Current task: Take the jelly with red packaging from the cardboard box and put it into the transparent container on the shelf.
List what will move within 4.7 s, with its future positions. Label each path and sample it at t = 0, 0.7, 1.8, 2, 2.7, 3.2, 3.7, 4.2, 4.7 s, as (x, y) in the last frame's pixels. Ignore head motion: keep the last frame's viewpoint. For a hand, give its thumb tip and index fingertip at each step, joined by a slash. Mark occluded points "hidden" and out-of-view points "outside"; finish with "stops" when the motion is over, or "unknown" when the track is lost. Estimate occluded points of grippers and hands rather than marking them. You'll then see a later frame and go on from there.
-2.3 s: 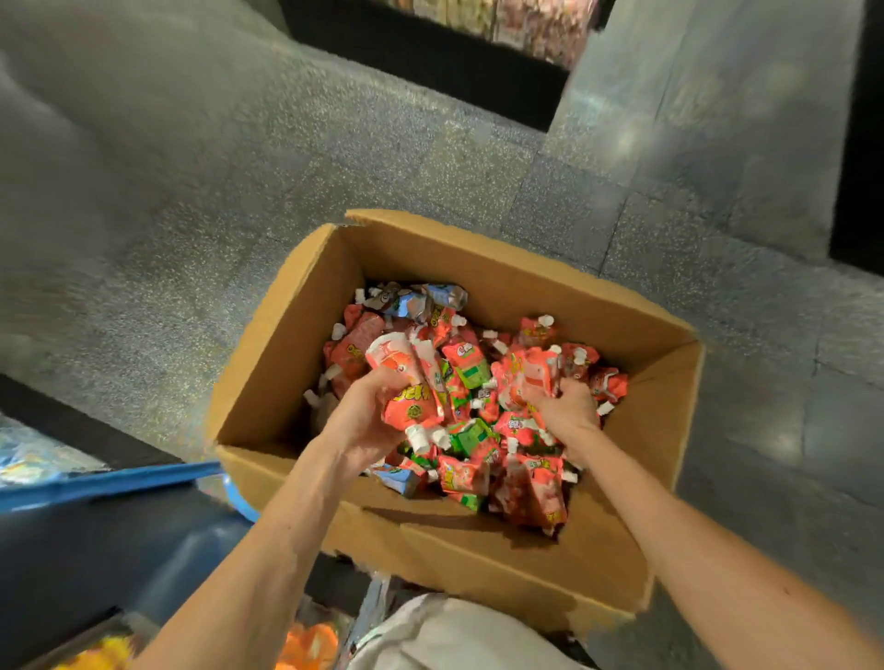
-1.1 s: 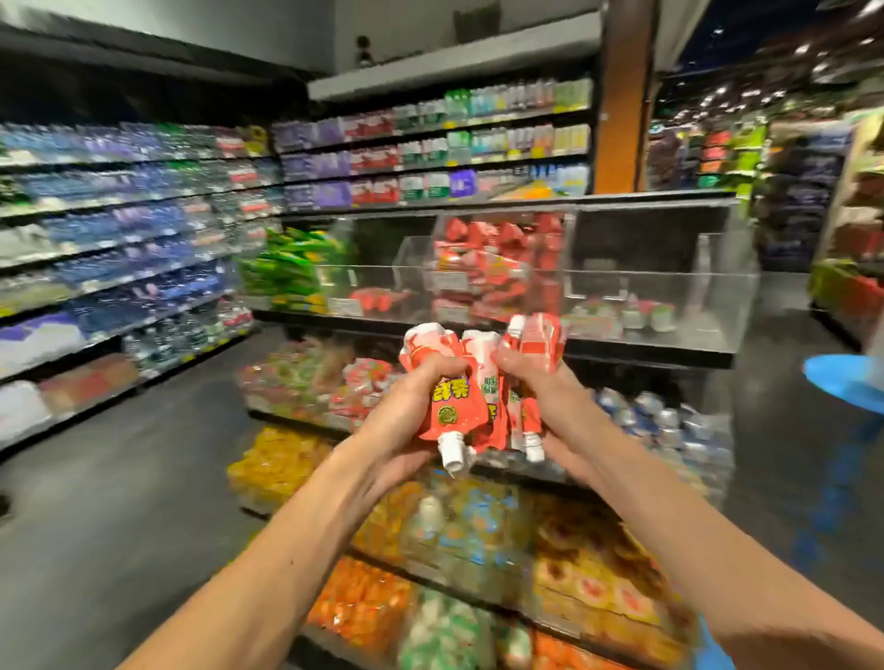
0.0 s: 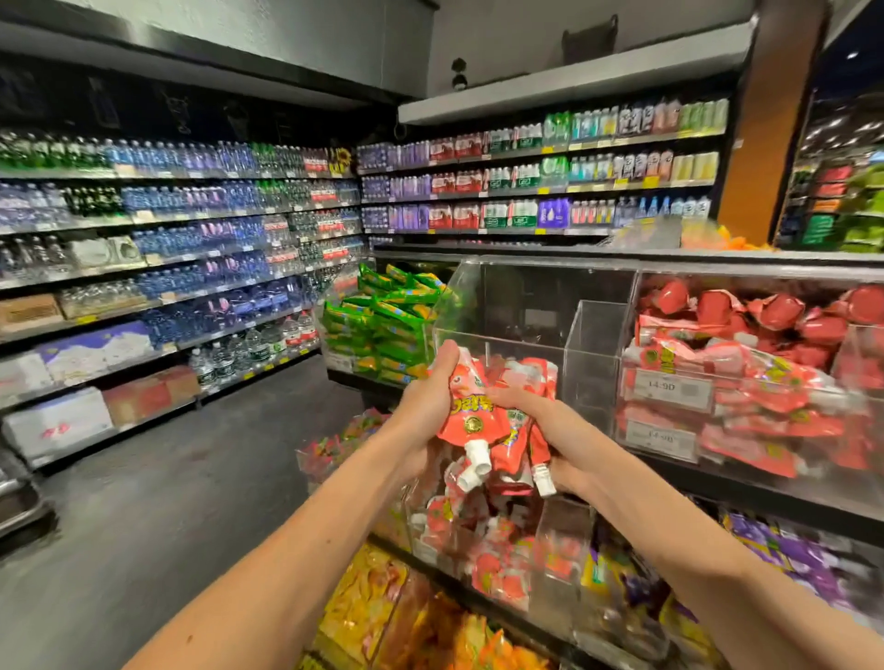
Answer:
red jelly pouch: (470, 406) (482, 279) (499, 364) (489, 353) hidden hidden hidden hidden hidden
red jelly pouch: (508, 426) (538, 292) (557, 292) (540, 280) (486, 302) (480, 312) (490, 362) (471, 382) (471, 382)
red jelly pouch: (525, 414) (548, 297) (569, 295) (550, 283) (500, 307) (520, 311) (522, 316) (520, 321) (488, 324)
red jelly pouch: (540, 407) (572, 271) (597, 270) (576, 257) (524, 292) (554, 300) (555, 302) (547, 306) (547, 306)
left hand: (458, 339)/(480, 378) (465, 260)/(478, 274) (520, 382)/(533, 387) (535, 304)/(545, 306) (496, 302)/(500, 297) (489, 313)/(514, 275) (499, 353)/(492, 337) (487, 368)/(482, 357) (505, 327)/(505, 329)
right hand: (477, 401)/(470, 409) (528, 269)/(551, 273) (554, 270)/(578, 284) (538, 264)/(552, 269) (491, 289)/(506, 296) (517, 317)/(541, 306) (518, 317)/(552, 308) (516, 327)/(548, 315) (526, 314)/(536, 311)

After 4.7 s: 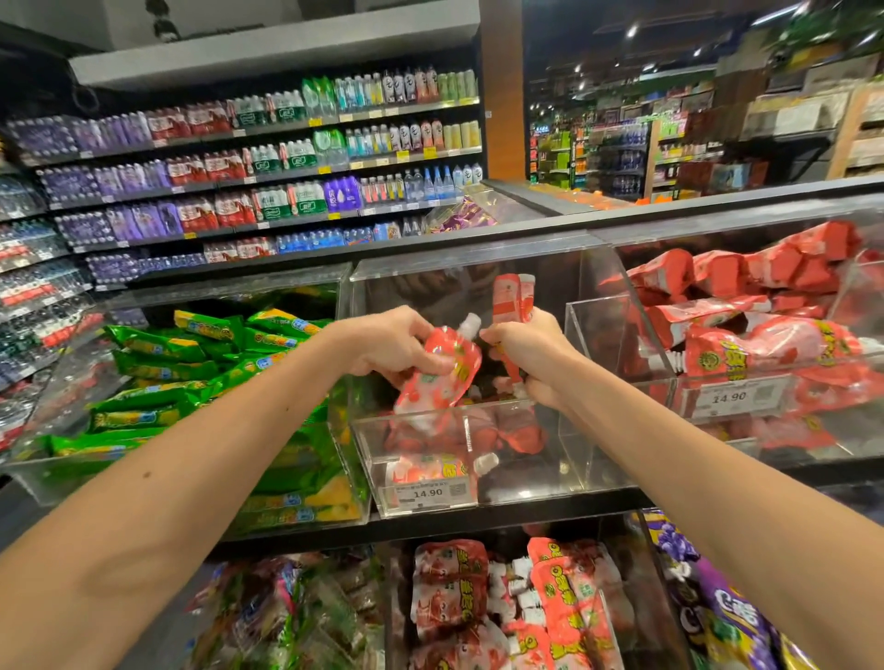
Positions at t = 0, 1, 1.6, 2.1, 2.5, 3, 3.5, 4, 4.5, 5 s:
red jelly pouch: (438, 376) (442, 446) (429, 459) stops
red jelly pouch: (512, 321) (494, 371) (518, 426) (521, 458) (523, 448) stops
left hand: (456, 370)/(449, 370) (451, 470)/(440, 455) (442, 462)/(435, 439) (410, 466)/(421, 445) (444, 372)/(446, 377) outside unknown
right hand: (478, 339)/(484, 329) (479, 378)/(475, 362) (526, 426)/(508, 429) (499, 412)/(500, 421) (489, 395)/(492, 397) outside unknown

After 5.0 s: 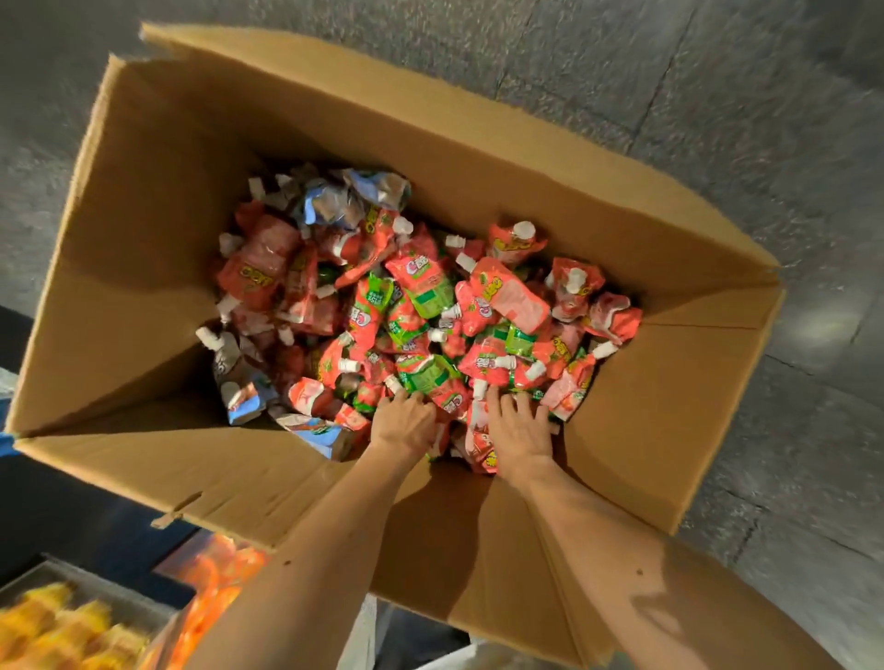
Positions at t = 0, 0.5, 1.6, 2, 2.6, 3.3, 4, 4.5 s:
left hand: (423, 429)/(424, 407) (432, 428)/(413, 423) unknown
right hand: (512, 455)/(498, 380) (482, 454)/(498, 411) unknown

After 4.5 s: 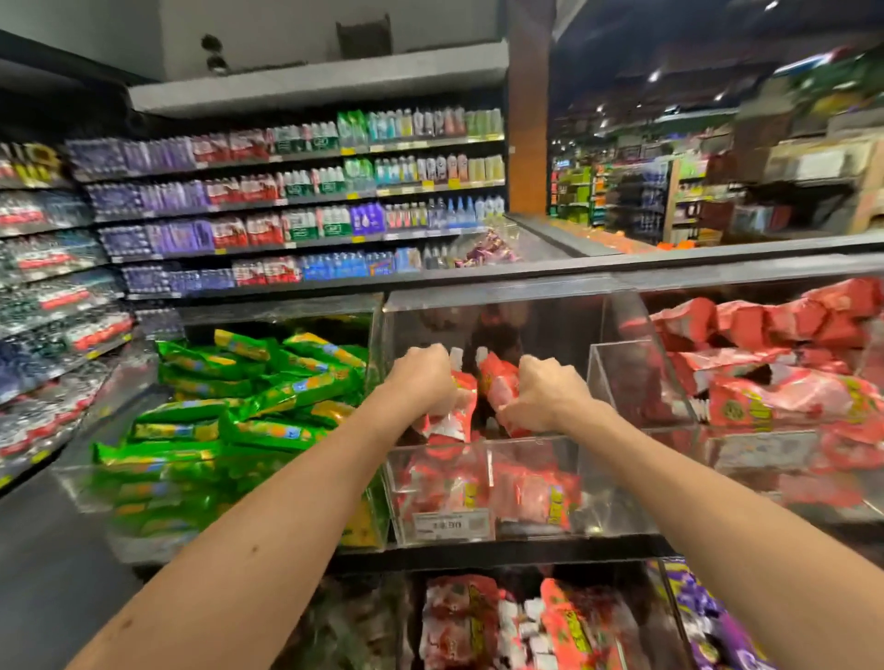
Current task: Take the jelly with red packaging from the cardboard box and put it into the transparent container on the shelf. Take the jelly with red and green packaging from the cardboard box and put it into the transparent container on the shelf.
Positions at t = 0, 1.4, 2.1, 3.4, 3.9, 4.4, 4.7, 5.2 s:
red jelly pouches: (450, 405) (465, 438) (474, 451) hidden hidden hidden hidden hidden
red jelly pouches: (503, 391) (524, 420) (515, 443) hidden hidden hidden hidden hidden
left hand: (470, 391)/(439, 370) (493, 421)/(456, 402) (473, 417)/(474, 393) unknown
right hand: (496, 383)/(524, 382) (511, 402)/(515, 406) (484, 437)/(514, 449) unknown

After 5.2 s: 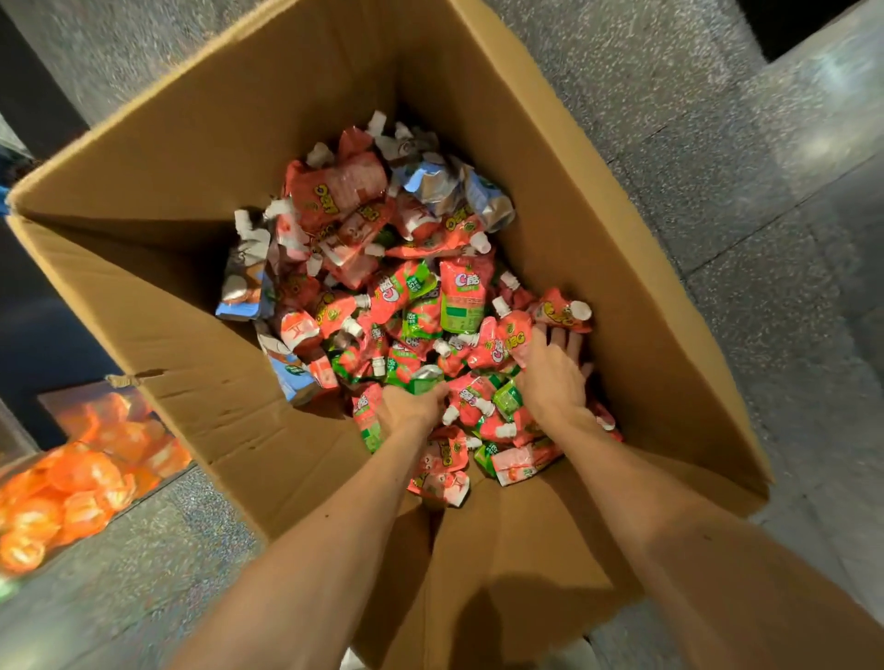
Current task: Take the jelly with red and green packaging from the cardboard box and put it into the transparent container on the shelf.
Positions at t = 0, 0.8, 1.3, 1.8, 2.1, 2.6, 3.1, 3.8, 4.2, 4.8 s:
red and green jelly pouch: (414, 376) (427, 379) (302, 393) hidden hidden hidden hidden hidden hidden hidden
left hand: (458, 366)/(420, 399) (459, 409)/(421, 383) (356, 438)/(353, 407) unknown
right hand: (527, 371)/(540, 326) (535, 374)/(543, 350) (481, 426)/(529, 385) unknown

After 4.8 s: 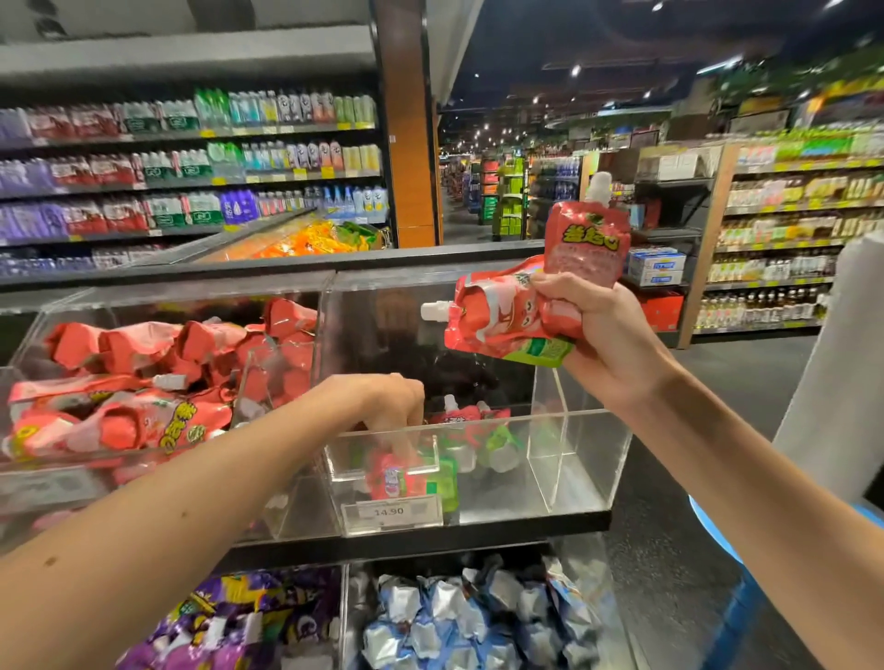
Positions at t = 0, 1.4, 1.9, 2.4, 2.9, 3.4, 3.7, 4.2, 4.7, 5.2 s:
red and green jelly pouch: (508, 338) (414, 467) (411, 476) stops
red jelly pouch: (500, 304) (474, 356) (384, 379) outside outside outside outside outside outside hidden
red jelly pouch: (584, 256) (529, 291) (445, 302) outside outside outside outside outside outside hidden
left hand: (417, 464)/(405, 446) (389, 491)/(387, 466) (420, 378)/(422, 311) outside outside outside outside outside outside outside
right hand: (529, 281)/(525, 273) (484, 324)/(496, 305) (413, 347)/(415, 325) outside outside outside outside outside outside outside

